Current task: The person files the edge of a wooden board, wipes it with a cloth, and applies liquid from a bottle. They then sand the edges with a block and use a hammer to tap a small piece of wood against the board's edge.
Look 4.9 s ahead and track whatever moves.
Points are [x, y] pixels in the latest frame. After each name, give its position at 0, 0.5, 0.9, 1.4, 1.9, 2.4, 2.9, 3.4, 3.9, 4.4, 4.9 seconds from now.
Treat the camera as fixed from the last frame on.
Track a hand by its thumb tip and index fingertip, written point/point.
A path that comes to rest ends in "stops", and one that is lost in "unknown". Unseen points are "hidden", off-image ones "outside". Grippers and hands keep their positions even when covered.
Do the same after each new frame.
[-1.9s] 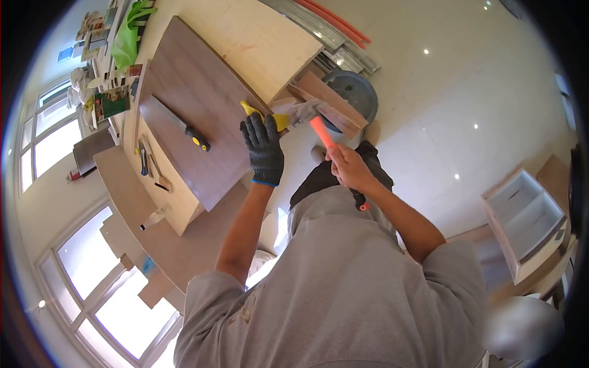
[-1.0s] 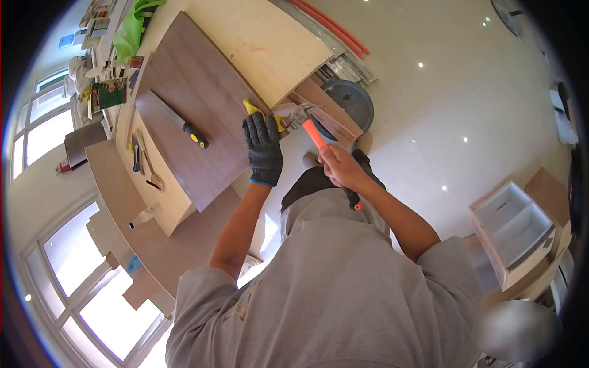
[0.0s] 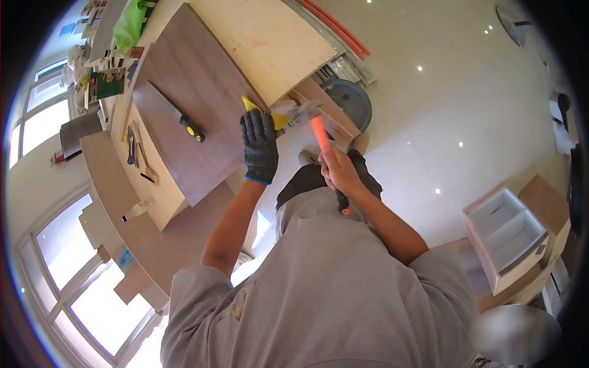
claw hammer with orange and black handle: [323, 140] [319, 134] [344, 129] [322, 139] [323, 142] [325, 128] [322, 127] [314, 140] [304, 135] [307, 145] [330, 149]
yellow cloth: [274, 119] [273, 121] [264, 105] [262, 110] [262, 109] [262, 111] [262, 110] [269, 122] [272, 125] [268, 125] [276, 122]
left hand: [272, 132]/[266, 113] [271, 134]/[265, 115] [276, 137]/[252, 103] [267, 138]/[254, 109] [267, 139]/[253, 109] [265, 137]/[252, 110] [264, 138]/[252, 111] [270, 139]/[264, 117] [268, 139]/[262, 119] stops
right hand: [326, 144]/[321, 159] [322, 138]/[319, 154] [346, 136]/[340, 151] [326, 147]/[324, 162] [327, 151]/[324, 166] [325, 137]/[322, 154] [326, 133]/[325, 149] [324, 142]/[320, 158] [309, 137]/[308, 154] [315, 146]/[312, 163] [346, 147]/[341, 175]

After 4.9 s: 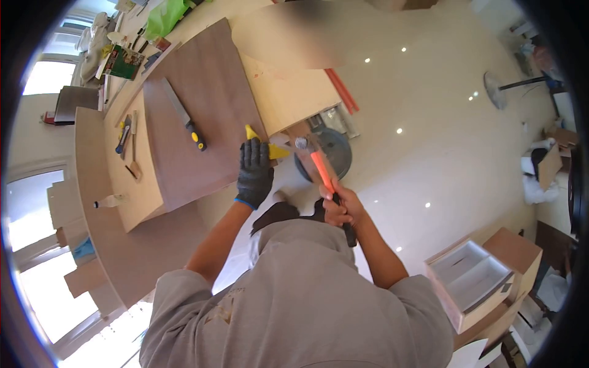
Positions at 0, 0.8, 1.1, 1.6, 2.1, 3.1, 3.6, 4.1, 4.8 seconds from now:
claw hammer with orange and black handle: [325, 176] [291, 191] [234, 211] [190, 196] [179, 180] [168, 193] [171, 197] [162, 196] [160, 185]
yellow cloth: [273, 150] [272, 143] [235, 161] [186, 171] stops
dark sandpaper piece: hidden hidden hidden [151, 65] [151, 65] [151, 65] [151, 65] [151, 65] [147, 111]
left hand: [271, 165]/[264, 143] [258, 158]/[256, 147] [218, 177]/[216, 171] [168, 188]/[160, 180] [146, 191]/[143, 187] [148, 62]/[149, 59] [135, 63]/[138, 60] [142, 66]/[144, 59] [123, 75]/[126, 75]
right hand: [338, 176]/[331, 198] [306, 191]/[299, 219] [245, 215]/[240, 235] [191, 205]/[198, 210] [179, 191]/[183, 184] [161, 200]/[169, 197] [164, 206]/[171, 203] [157, 203]/[163, 199] [154, 192]/[163, 189]

